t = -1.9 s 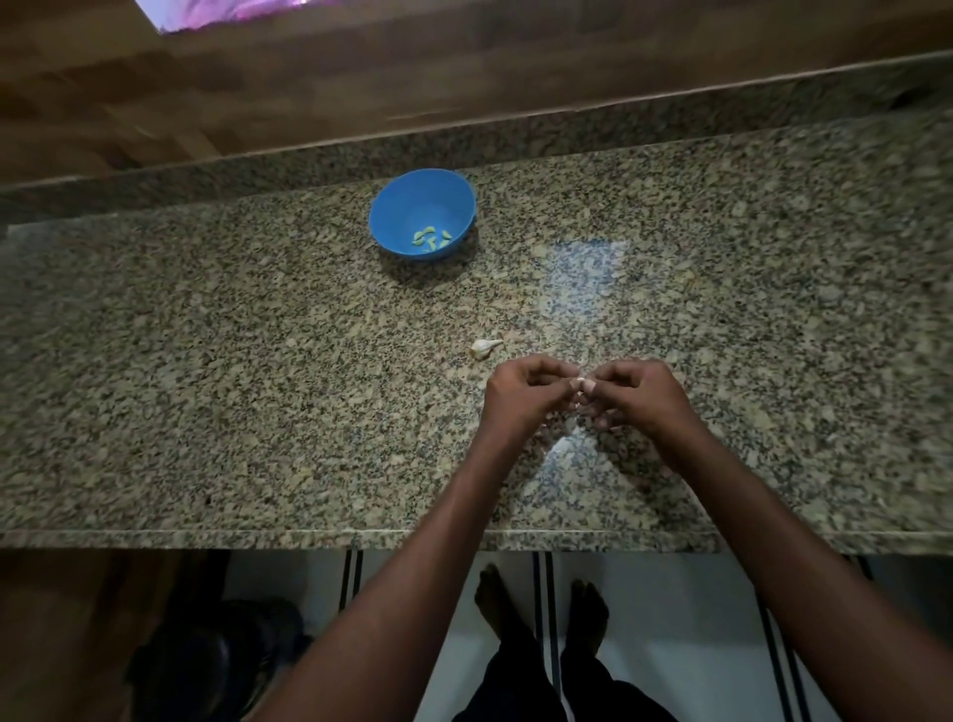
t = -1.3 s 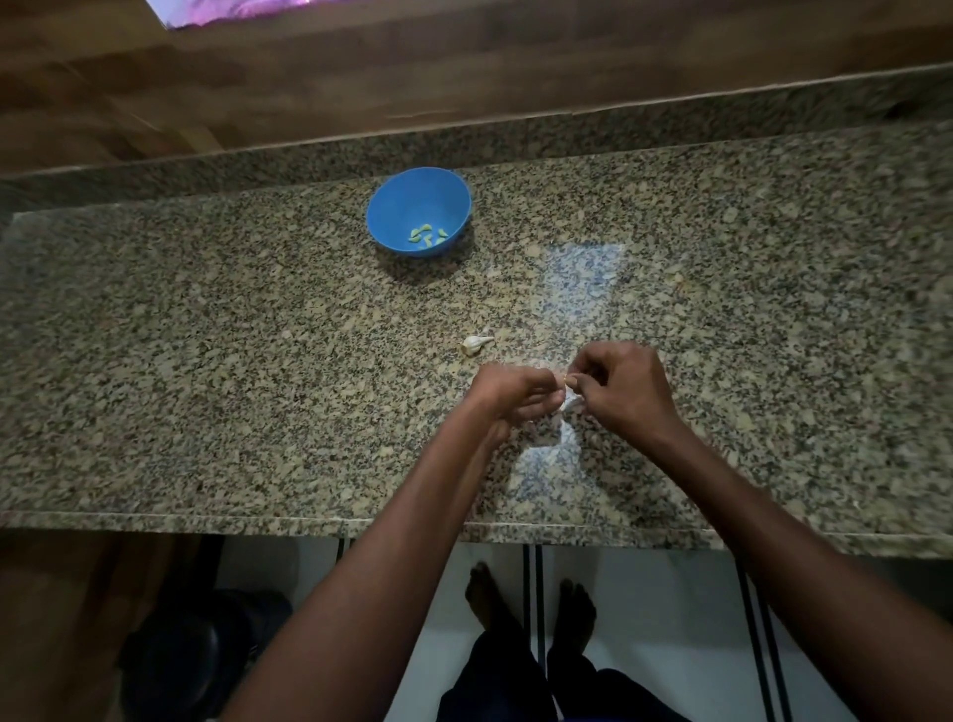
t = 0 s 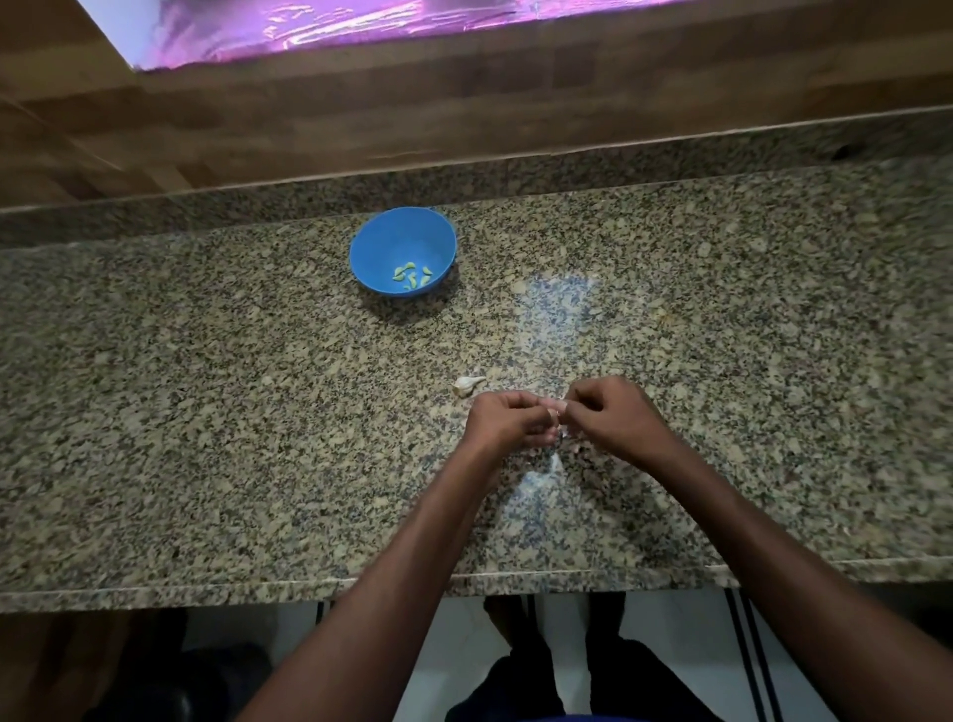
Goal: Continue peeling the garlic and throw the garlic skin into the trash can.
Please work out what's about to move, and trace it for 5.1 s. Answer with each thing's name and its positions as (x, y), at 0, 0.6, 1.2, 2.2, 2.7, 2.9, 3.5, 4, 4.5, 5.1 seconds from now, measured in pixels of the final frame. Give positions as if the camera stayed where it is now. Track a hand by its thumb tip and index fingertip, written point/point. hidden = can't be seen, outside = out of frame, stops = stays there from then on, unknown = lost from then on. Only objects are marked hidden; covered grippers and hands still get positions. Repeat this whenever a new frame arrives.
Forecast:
small garlic clove: (561, 408) (582, 408) (576, 398) (570, 392) (581, 387) (582, 386) hidden hidden hidden (560, 443)
bits of papery garlic skin: hidden hidden hidden hidden (574, 389) (569, 387) (544, 380) hidden hidden (534, 458)
left hand: (554, 419)/(553, 414) (557, 411)/(561, 408) (578, 395)/(566, 396) (560, 391)/(567, 406) (573, 391)/(569, 381) (567, 388)/(569, 377) (536, 388)/(546, 381) (588, 431)/(583, 425) (534, 435)/(550, 445) (538, 468)/(530, 458)
right hand: (563, 405)/(571, 422) (584, 407)/(592, 420) (574, 400)/(582, 411) (578, 385)/(585, 401) (581, 395)/(580, 404) (585, 397)/(584, 408) (601, 414)/(596, 413) (607, 409)/(594, 408) (612, 428)/(614, 435) (567, 444)/(564, 442)

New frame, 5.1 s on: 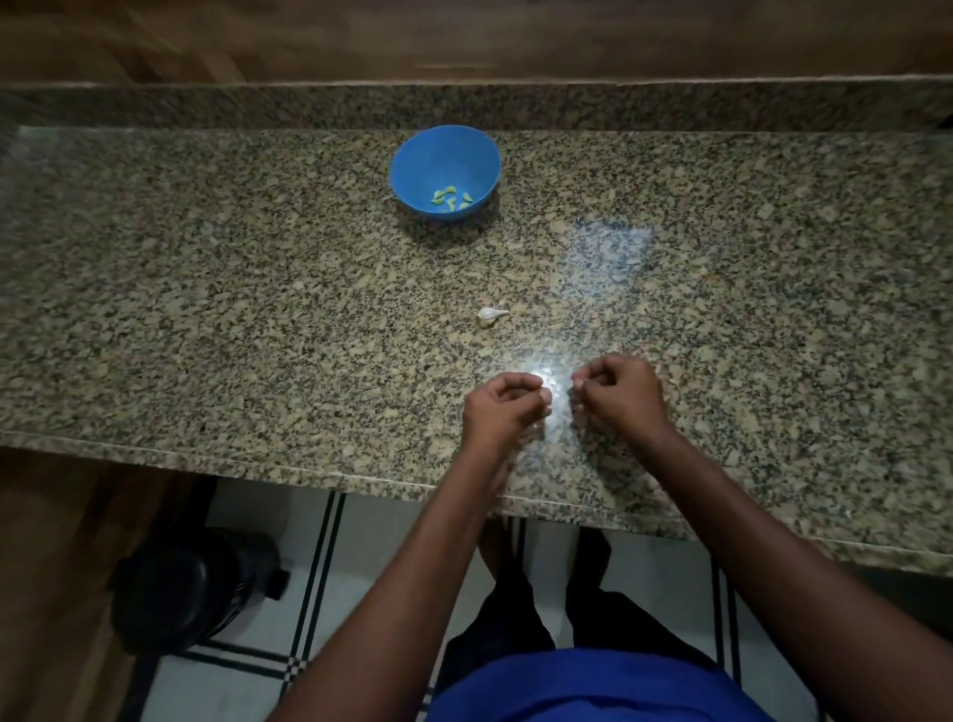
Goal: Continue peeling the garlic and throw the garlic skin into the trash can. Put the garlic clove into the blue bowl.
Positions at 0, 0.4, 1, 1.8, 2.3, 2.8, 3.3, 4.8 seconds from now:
small garlic clove: (575, 383) (425, 426) outside hidden hidden hidden hidden (582, 331)
bits of papery garlic skin: (546, 390) (389, 438) outside outside (123, 597) hidden hidden hidden
left hand: (549, 400)/(542, 390) (388, 437)/(379, 427) outside outside (132, 601)/(121, 594) (160, 591)/(167, 590) (2, 611)/(5, 599) (479, 340)/(469, 319)
right hand: (581, 385)/(579, 382) (428, 428)/(430, 431) outside outside (155, 576)/(163, 573) (179, 578)/(192, 570) (59, 584)/(44, 591) (583, 332)/(585, 327)

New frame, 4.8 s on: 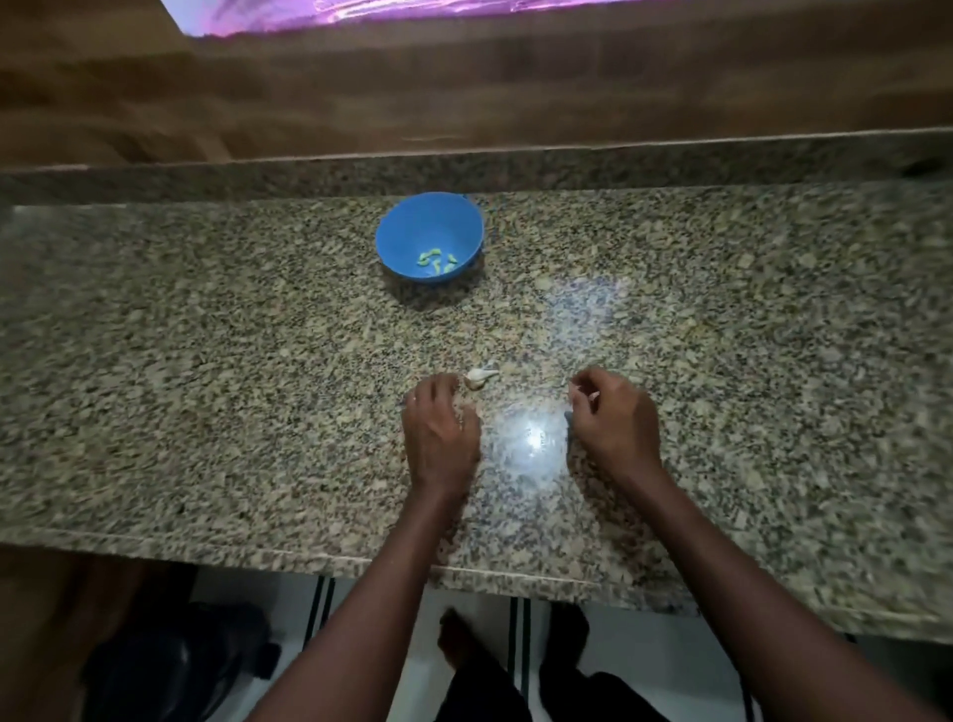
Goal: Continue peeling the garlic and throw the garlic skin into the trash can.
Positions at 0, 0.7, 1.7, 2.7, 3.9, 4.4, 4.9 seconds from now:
white garlic bulb: (478, 375) (478, 375) (484, 380) (497, 374) (482, 373) stops
small garlic clove: (572, 392) (447, 258) hidden hidden hidden hidden hidden
small garlic clove: hidden hidden hidden (529, 381) (545, 419) (549, 418) hidden
left hand: (467, 404)/(456, 383) (467, 406)/(443, 379) (470, 387)/(473, 378) (497, 391)/(492, 366) (493, 447)/(488, 413) stops
right hand: (573, 393)/(575, 388) (457, 261)/(456, 265) (498, 378)/(498, 375) (536, 380)/(527, 384) (547, 417)/(555, 415) (559, 413)/(561, 414) (549, 424)/(551, 418)

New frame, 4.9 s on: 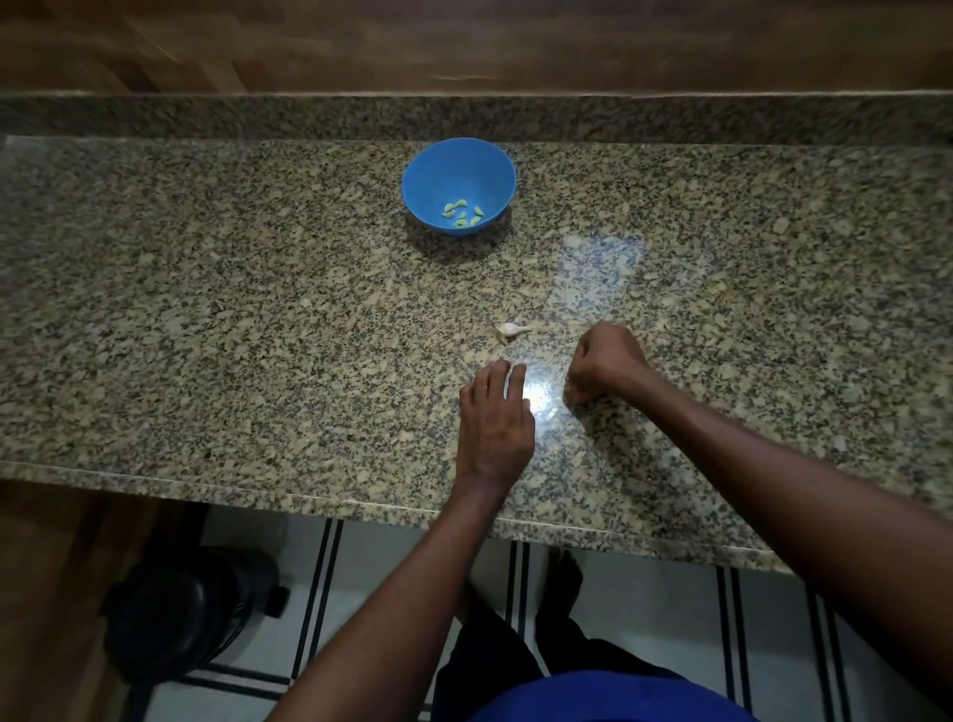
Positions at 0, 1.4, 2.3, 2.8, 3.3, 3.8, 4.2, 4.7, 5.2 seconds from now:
small garlic clove: hidden (588, 374) (590, 380) (589, 382) (590, 387) (603, 386) (605, 383) (607, 382) (614, 375)
left hand: (521, 403)/(516, 368) (580, 376)/(578, 373) (579, 377)/(579, 383) (581, 383)/(581, 392) (565, 399)/(575, 389) (592, 392)/(591, 387) (592, 388)/(597, 386) (591, 385)/(595, 378) (602, 378)/(601, 374)
right hand: (575, 383)/(578, 376) (595, 384)/(597, 385) (596, 387)/(604, 390) (597, 390)/(599, 387) (599, 394)/(600, 393) (610, 396)/(598, 392) (610, 393)/(599, 393) (612, 392)/(602, 393) (614, 385)/(604, 385)

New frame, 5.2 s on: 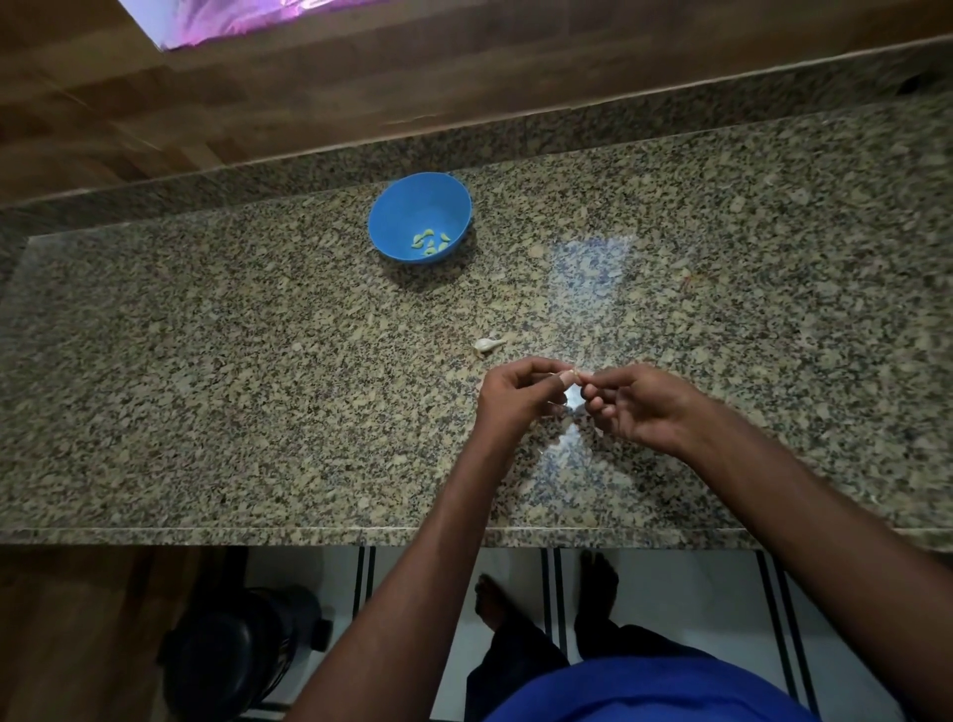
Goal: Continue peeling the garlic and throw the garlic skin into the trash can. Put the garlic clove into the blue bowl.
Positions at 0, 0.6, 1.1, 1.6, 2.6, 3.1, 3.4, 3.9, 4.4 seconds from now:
small garlic clove: (579, 375) (594, 374) (607, 396) (610, 409) (271, 544) outside hidden hidden hidden
bits of papery garlic skin: (567, 377) (558, 381) (552, 383) (463, 438) (225, 583) outside outside outside hidden
left hand: (567, 380)/(567, 376) (556, 330)/(553, 337) (544, 381)/(552, 371) (582, 416)/(593, 426) (224, 582)/(213, 576) outside outside outside (197, 668)/(204, 669)
right hand: (582, 385)/(573, 387) (595, 371)/(599, 385) (617, 396)/(613, 398) (620, 409)/(619, 410) (269, 556)/(274, 551) outside outside (139, 702)/(121, 714) (218, 639)/(228, 627)

